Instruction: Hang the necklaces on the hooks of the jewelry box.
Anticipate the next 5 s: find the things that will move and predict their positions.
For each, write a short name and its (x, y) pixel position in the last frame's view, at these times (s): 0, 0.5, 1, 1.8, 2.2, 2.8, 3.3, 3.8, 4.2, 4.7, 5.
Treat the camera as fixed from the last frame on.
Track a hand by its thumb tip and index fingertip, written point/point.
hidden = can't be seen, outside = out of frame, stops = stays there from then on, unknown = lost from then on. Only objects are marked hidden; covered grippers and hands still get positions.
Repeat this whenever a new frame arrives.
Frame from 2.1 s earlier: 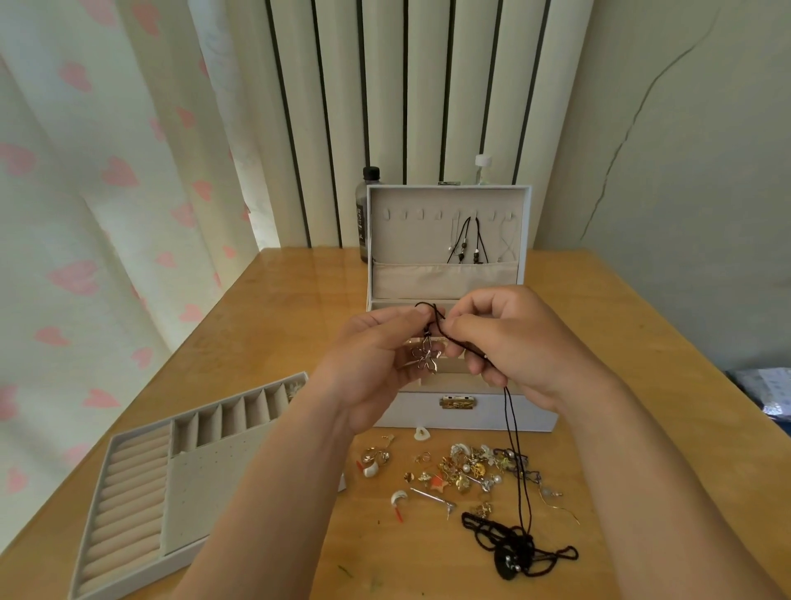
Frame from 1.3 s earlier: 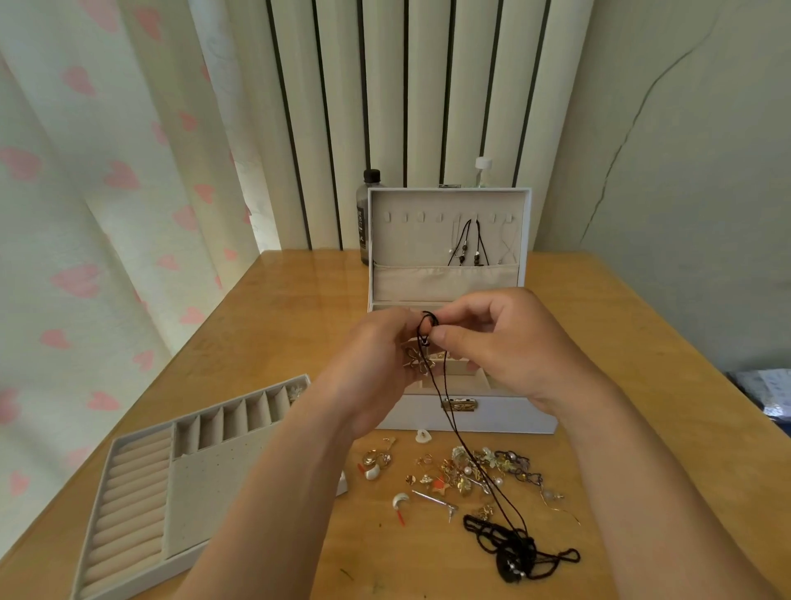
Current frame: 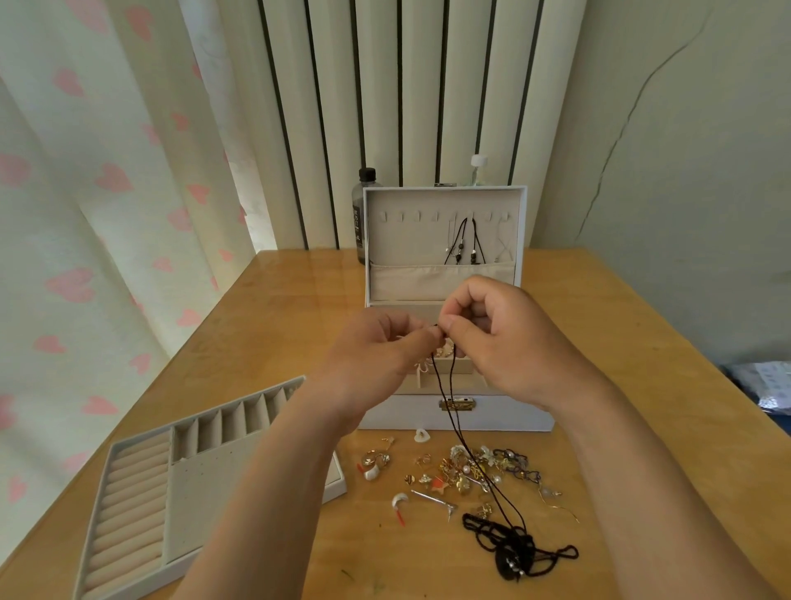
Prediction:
black cord necklace with silver flower pendant: (438, 366) (438, 369) (450, 377) (431, 368) (419, 350) (403, 335) (417, 342) (414, 342) (408, 339) stops
left hand: (438, 329)/(441, 347) (431, 324)/(442, 348) (447, 341)/(449, 363) (420, 319)/(432, 341) (385, 287)/(410, 304) (373, 282)/(383, 298) (376, 282)/(393, 299) (357, 270)/(375, 285) (353, 270)/(372, 282) (349, 265)/(372, 272) (346, 267)/(370, 272)
right hand: (442, 320)/(440, 323) (460, 331)/(440, 323) (475, 335)/(463, 345) (432, 325)/(423, 319) (397, 338)/(400, 366) (392, 345)/(406, 375) (406, 354)/(415, 370) (420, 366)/(405, 363) (430, 357)/(418, 372) stops

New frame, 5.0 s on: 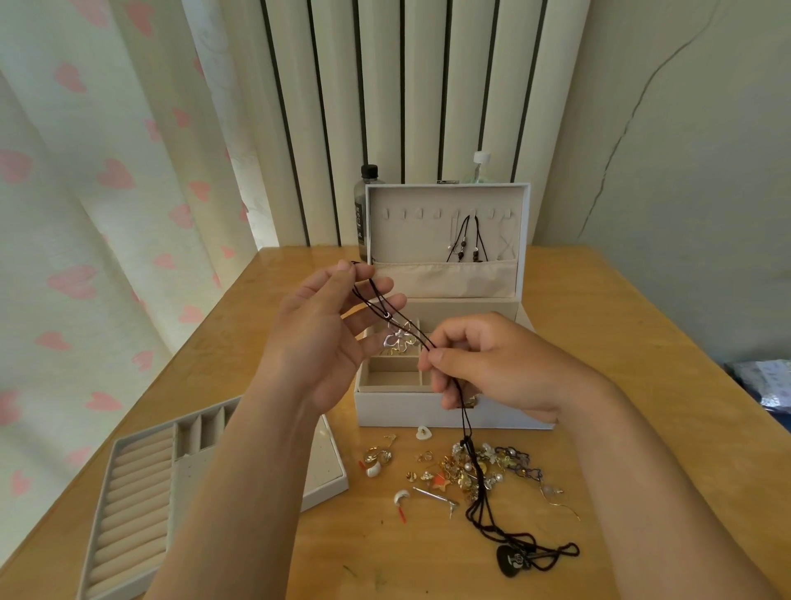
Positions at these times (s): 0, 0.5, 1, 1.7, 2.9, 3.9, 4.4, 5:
black cord necklace with silver flower pendant: (407, 333) (403, 333) (401, 330) (398, 331) (394, 326) (381, 334) (371, 314) (371, 353)
black cord necklace with dark guitar pendant: (512, 544) (512, 544) (512, 544) (512, 544) (512, 544) (512, 544) (512, 544) (488, 555)
left hand: (349, 265)/(372, 270) (353, 263)/(377, 268) (354, 253)/(380, 257) (354, 250)/(377, 256) (365, 255)/(383, 255) (361, 261)/(382, 267) (353, 225)/(370, 231) (384, 227)/(413, 243)
right hand: (431, 355)/(424, 372) (422, 369)/(419, 384) (418, 359)/(417, 387) (409, 363)/(425, 399) (394, 360)/(408, 394) (402, 368)/(412, 392) (436, 404)/(441, 409) (485, 385)/(480, 398)

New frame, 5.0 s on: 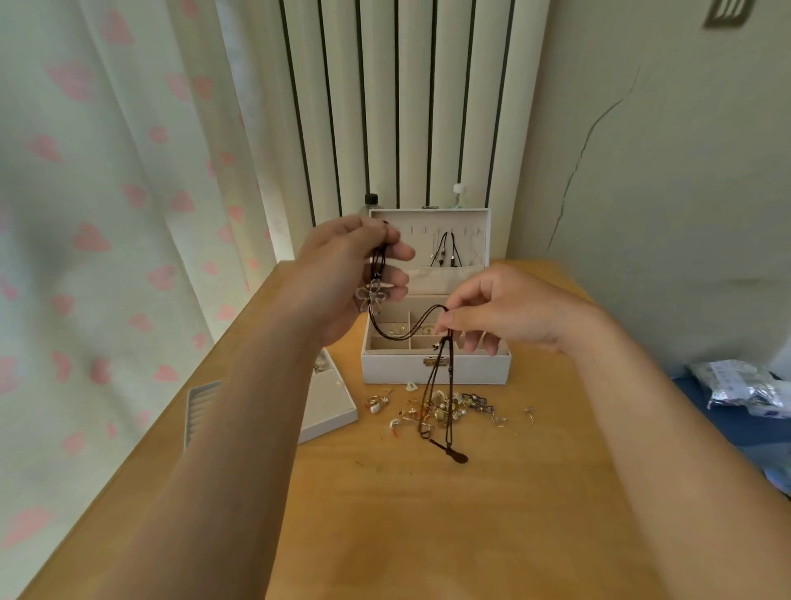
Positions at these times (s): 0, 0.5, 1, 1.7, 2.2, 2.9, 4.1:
black cord necklace with silver flower pendant: (376, 299) (429, 356) (427, 375) (425, 379) (421, 403) (403, 419) (424, 373)
black cord necklace with dark guitar pendant: (441, 414) (450, 408) (451, 423) (461, 449) (454, 434) (502, 381) (508, 449)
left hand: (383, 231)/(397, 239) (428, 324)/(438, 343) (442, 331)/(444, 351) (435, 346)/(431, 360) (435, 374)/(430, 382) (418, 389)/(410, 397) (438, 351)/(430, 359)
right hand: (440, 321)/(438, 330) (446, 330)/(445, 336) (445, 349)/(443, 352) (459, 394)/(459, 362) (453, 371)/(456, 363) (509, 351)/(513, 338) (484, 384)/(473, 386)

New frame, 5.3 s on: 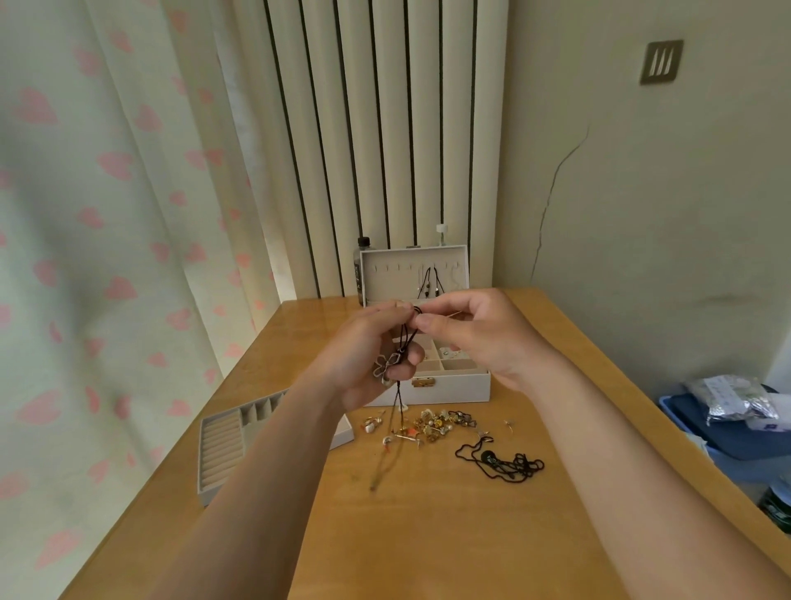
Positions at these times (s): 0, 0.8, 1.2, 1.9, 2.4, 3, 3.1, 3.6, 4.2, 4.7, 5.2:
black cord necklace with silver flower pendant: (395, 361) (394, 309) (400, 295) (406, 299) (404, 294) (405, 296) (405, 295) (393, 285) (394, 291) stops
left hand: (413, 311)/(431, 324) (396, 283)/(401, 292) (397, 267)/(402, 280) (399, 267)/(395, 282) (379, 302)/(387, 303) (393, 309)/(395, 313) (387, 313)/(393, 317) (377, 311)/(388, 311) (401, 324)/(392, 306) (394, 303)/(391, 303) (385, 297)/(383, 298)
right hand: (415, 319)/(413, 310) (405, 284)/(404, 286) (411, 265)/(409, 271) (416, 268)/(415, 278) (410, 301)/(413, 307) (396, 331)/(406, 333) (398, 330)/(406, 331) (392, 267)/(391, 270) (395, 277)/(394, 276) (398, 293)/(400, 294) (407, 298)/(402, 287)

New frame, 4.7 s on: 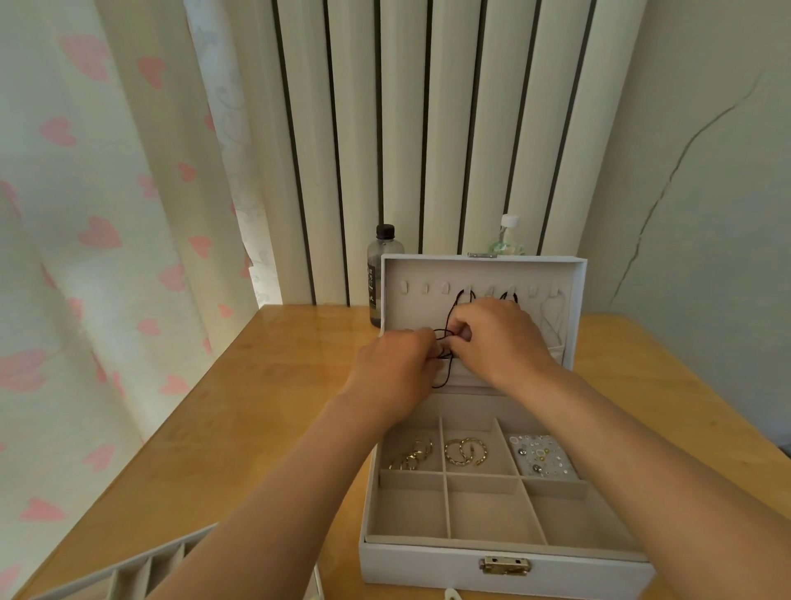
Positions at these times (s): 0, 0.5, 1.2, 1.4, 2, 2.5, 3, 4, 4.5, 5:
black cord necklace with silver flower pendant: (447, 340) (449, 340) (461, 332) (462, 329) (462, 331) (462, 330) (464, 323) stops
left hand: (437, 353)/(430, 351) (421, 338)/(417, 340) (449, 339)/(448, 335) (440, 341)/(433, 350) (443, 358)/(442, 371) (446, 350)/(441, 348) (451, 349)/(444, 350) (438, 344)/(436, 343) (445, 389)/(453, 369) (517, 516)/(521, 463)
right hand: (446, 335)/(448, 337) (464, 351)/(456, 328) (463, 352)/(473, 360) (465, 351)/(486, 363) (478, 372)/(472, 371) (484, 368)/(473, 352) (480, 370)/(488, 374) (497, 350)/(490, 345) (513, 415)/(490, 399) (626, 563)/(568, 496)

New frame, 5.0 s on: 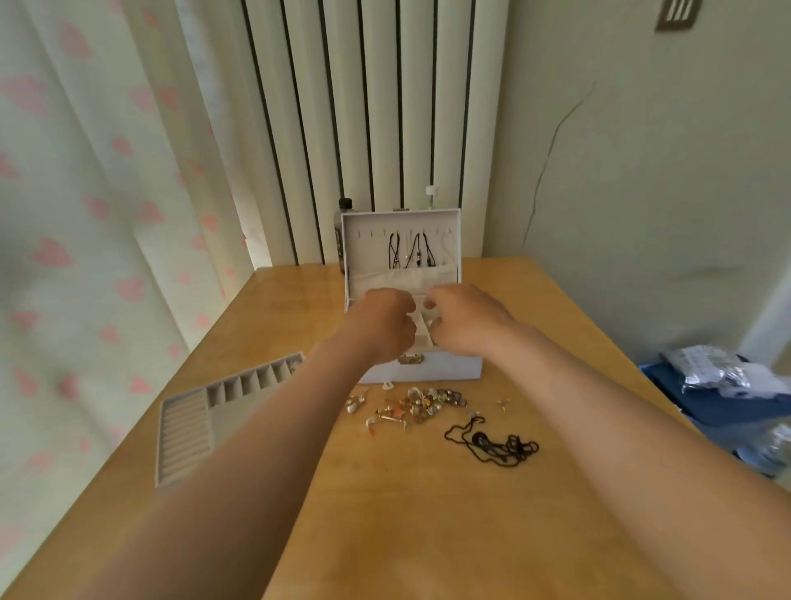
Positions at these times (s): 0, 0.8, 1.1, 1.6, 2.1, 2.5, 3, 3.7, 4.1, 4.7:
black cord necklace with dark guitar pendant: (493, 445) (486, 453) (486, 454) (488, 447) (470, 446) (466, 462) (457, 453) (444, 442) (428, 449) (458, 423)
left hand: (402, 315)/(410, 302) (461, 444)/(462, 445) (462, 449)/(456, 447) (460, 453)/(462, 441) (432, 405)/(436, 416) (416, 416)/(415, 428) (448, 443)/(464, 419) (422, 418)/(433, 413) (415, 400)/(429, 386) (400, 325)/(402, 336)
right hand: (443, 322)/(427, 309) (504, 453)/(497, 454) (507, 451)/(499, 454) (493, 429)/(482, 428) (475, 413)/(470, 410) (467, 381)/(458, 379) (455, 348)/(441, 343) (483, 376)/(464, 377) (442, 397)/(419, 373) (429, 363)/(432, 370)

